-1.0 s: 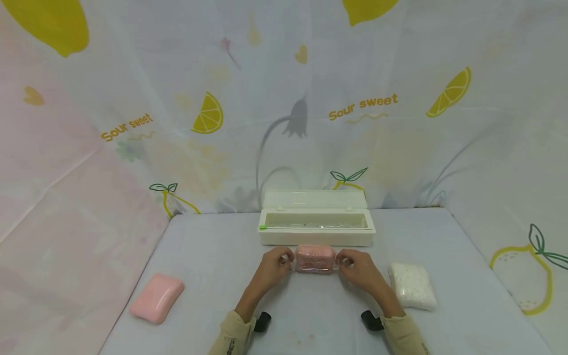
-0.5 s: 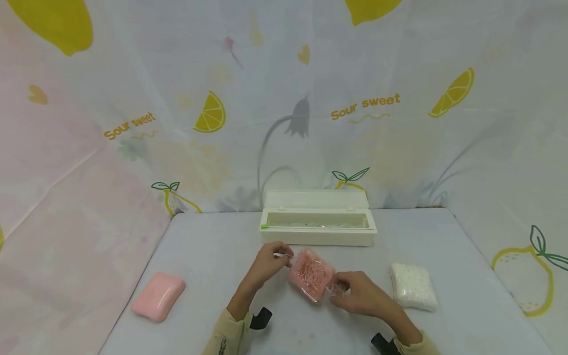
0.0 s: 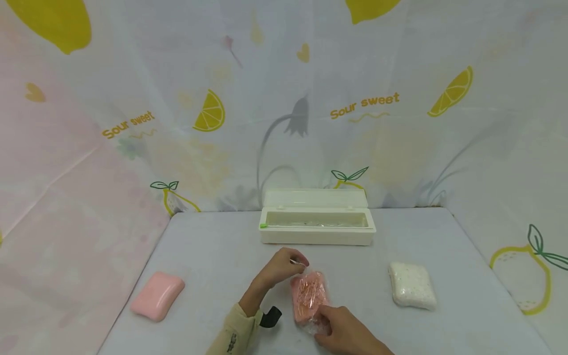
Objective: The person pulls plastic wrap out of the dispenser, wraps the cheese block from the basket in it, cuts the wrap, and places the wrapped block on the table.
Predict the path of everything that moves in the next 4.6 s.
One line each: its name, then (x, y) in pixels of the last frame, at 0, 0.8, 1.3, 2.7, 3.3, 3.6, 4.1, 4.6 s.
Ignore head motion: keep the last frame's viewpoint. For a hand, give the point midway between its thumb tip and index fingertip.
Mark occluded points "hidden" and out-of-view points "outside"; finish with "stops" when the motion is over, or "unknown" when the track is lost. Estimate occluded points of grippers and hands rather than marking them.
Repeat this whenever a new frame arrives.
left hand: (302, 268) (306, 330) (308, 338) (297, 301) (306, 308) (309, 308) (315, 307) (299, 291)
right hand: (311, 334) (320, 328) (317, 336) (311, 297) (305, 314) (312, 309) (338, 285) (338, 285)

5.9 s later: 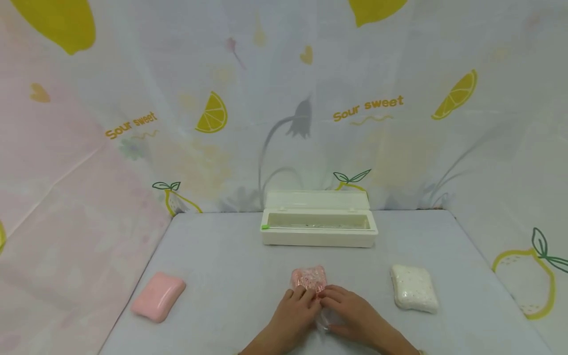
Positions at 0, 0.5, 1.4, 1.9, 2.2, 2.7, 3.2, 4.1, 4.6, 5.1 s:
pink block in plastic wrap: (310, 285) (311, 287) (312, 291) (318, 289) (316, 297) (319, 294) (320, 294) (409, 239) (407, 245) (413, 247)
left hand: (311, 312) (306, 306) (307, 308) (308, 290) (300, 275) (309, 297) (313, 296) (278, 297) (277, 294) (284, 270)
right hand: (318, 318) (315, 305) (310, 307) (317, 288) (317, 280) (313, 293) (314, 301) (413, 246) (408, 246) (370, 222)

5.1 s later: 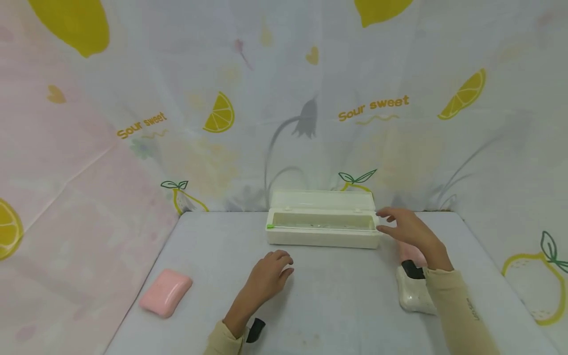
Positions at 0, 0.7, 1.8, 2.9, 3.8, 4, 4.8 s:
clear plastic wrap sheet: hidden (324, 227) (325, 220) (325, 216) (324, 216) (324, 214) (326, 204)
left hand: (288, 269) (291, 235) (288, 220) (283, 212) (284, 214) (282, 210) (280, 189)
right hand: (375, 223) (350, 224) (356, 216) (359, 206) (356, 207) (358, 205) (374, 185)

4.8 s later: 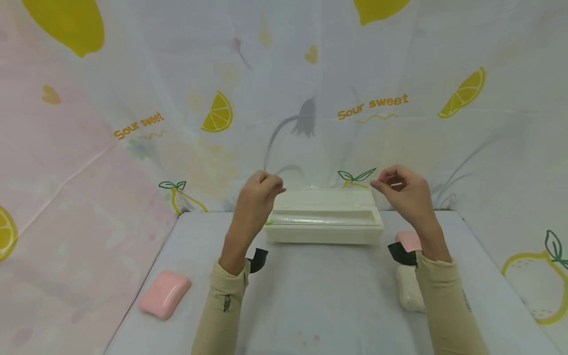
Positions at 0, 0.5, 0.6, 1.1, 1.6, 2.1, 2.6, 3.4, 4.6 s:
clear plastic wrap sheet: (326, 204) (328, 198) (328, 197) (332, 194) (337, 206) (330, 259) (325, 294) stops
left hand: (279, 189) (275, 181) (273, 178) (267, 171) (269, 198) (262, 290) outside outside (168, 289)
right hand: (374, 184) (387, 172) (390, 170) (410, 159) (422, 174) (400, 280) (375, 354) outside outside

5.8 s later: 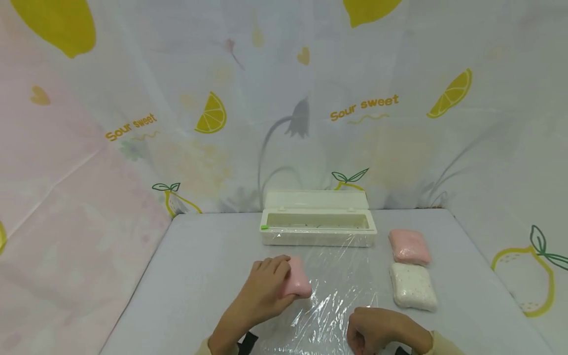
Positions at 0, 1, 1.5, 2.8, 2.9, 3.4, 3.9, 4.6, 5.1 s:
pink block: (292, 278) (324, 302) (320, 302) (320, 302) (320, 302) (320, 302) (321, 301) (320, 267) (320, 253)
clear plastic wrap sheet: (321, 298) (319, 294) (319, 294) (320, 281) (320, 282) (320, 279) (320, 278) (320, 258) (319, 250)
left hand: (288, 287) (321, 311) (302, 339) (280, 307) (281, 308) (282, 305) (304, 324) (301, 267) (302, 245)
right hand: outside outside outside (354, 301) (351, 299) (349, 288) (332, 318) (331, 272) (329, 247)

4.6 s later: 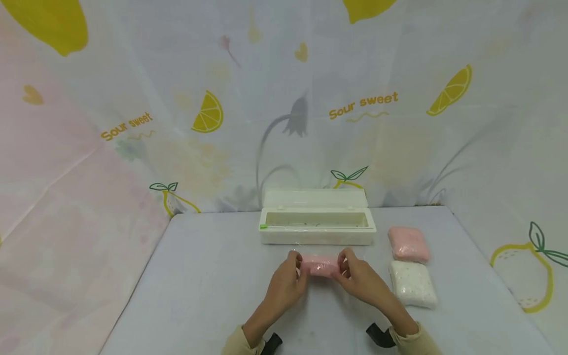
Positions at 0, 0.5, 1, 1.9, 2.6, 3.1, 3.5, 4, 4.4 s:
pink block: (319, 266) (319, 252) (318, 250) stops
green slide cutter: (263, 227) (263, 227) (263, 227) (263, 227) (263, 227) (263, 227) (262, 225) (274, 227) (362, 225)
left hand: (300, 266) (301, 244) (299, 241) (260, 227) stops
right hand: (331, 271) (328, 246) (327, 243) (332, 242) (301, 228) (261, 222) (255, 226) (270, 228) (346, 228)

